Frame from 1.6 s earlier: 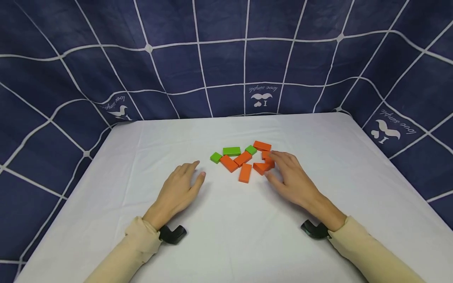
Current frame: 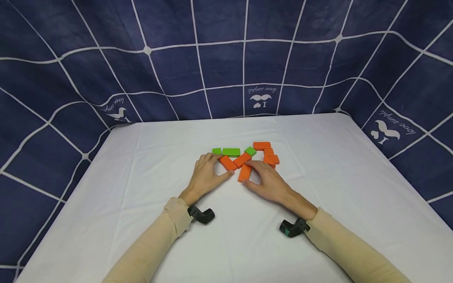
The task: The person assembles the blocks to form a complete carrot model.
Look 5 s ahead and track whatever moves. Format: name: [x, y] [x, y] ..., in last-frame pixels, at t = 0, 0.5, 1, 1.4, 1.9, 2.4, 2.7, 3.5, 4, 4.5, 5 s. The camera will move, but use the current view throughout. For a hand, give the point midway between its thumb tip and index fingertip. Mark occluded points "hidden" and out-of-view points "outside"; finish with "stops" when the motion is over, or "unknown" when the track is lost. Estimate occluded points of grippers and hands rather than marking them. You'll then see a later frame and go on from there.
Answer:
orange rectangular block: [228, 164] [227, 166] [229, 178] stops
orange rectangular block: [244, 173] [244, 172] [245, 172] [242, 174] [240, 180] stops
left hand: [224, 165] [224, 168] [225, 180] [225, 181] stops
right hand: [243, 173] [244, 173] [244, 173] [241, 175] [237, 181] [237, 182] [237, 182] [242, 163] [239, 160] [241, 160] [244, 160]

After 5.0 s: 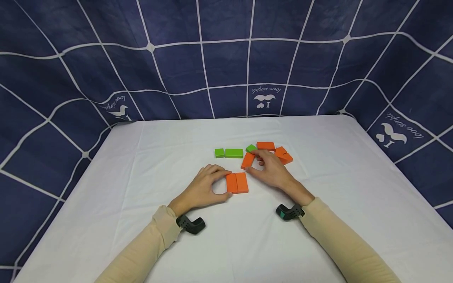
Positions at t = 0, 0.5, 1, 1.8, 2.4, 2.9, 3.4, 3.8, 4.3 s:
orange rectangular block: [248, 160] [250, 164] [252, 170] [253, 182] stops
right hand: [247, 161] [249, 165] [251, 171] [252, 184] [251, 183] [250, 181] [251, 180] [263, 164] [285, 153]

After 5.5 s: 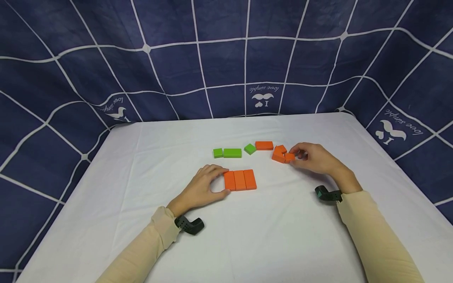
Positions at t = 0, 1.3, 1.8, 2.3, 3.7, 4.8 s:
small orange square block: [290, 157] [256, 174] [244, 187] [239, 194] stops
right hand: [291, 159] [255, 178] [244, 192] [238, 199] [237, 201] [267, 153]

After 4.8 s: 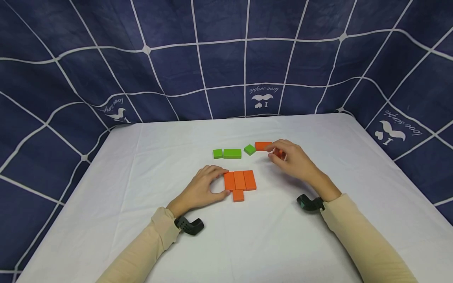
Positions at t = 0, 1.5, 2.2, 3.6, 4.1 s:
small orange square block: [280, 152] [285, 151] [288, 146] [259, 176] [253, 191]
right hand: [267, 154] [286, 152] [288, 147] [260, 179] [253, 194]

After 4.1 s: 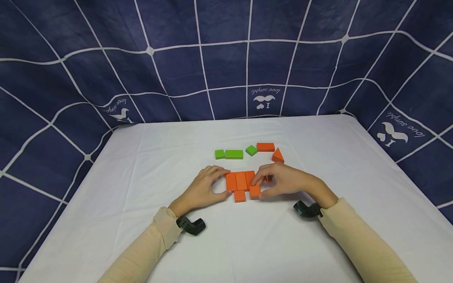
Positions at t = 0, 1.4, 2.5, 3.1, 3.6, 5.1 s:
right hand: [255, 194] [249, 201] [239, 201] [247, 198] [248, 198] [236, 199]

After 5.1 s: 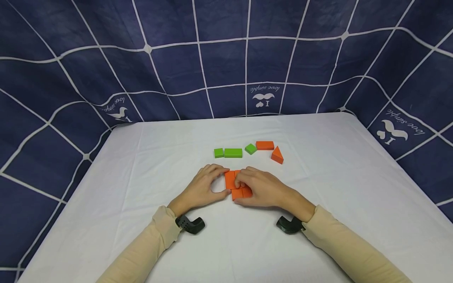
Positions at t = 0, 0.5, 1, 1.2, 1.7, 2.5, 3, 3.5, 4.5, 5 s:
orange rectangular block: [265, 145] [265, 145] [265, 145] [265, 145] [264, 145] [269, 142] [271, 138] [262, 151] [243, 202] [243, 205]
right hand: [235, 198] [242, 178] [264, 142] [275, 137] [276, 143] [275, 144] [278, 141] [270, 154] [251, 205] [251, 209]

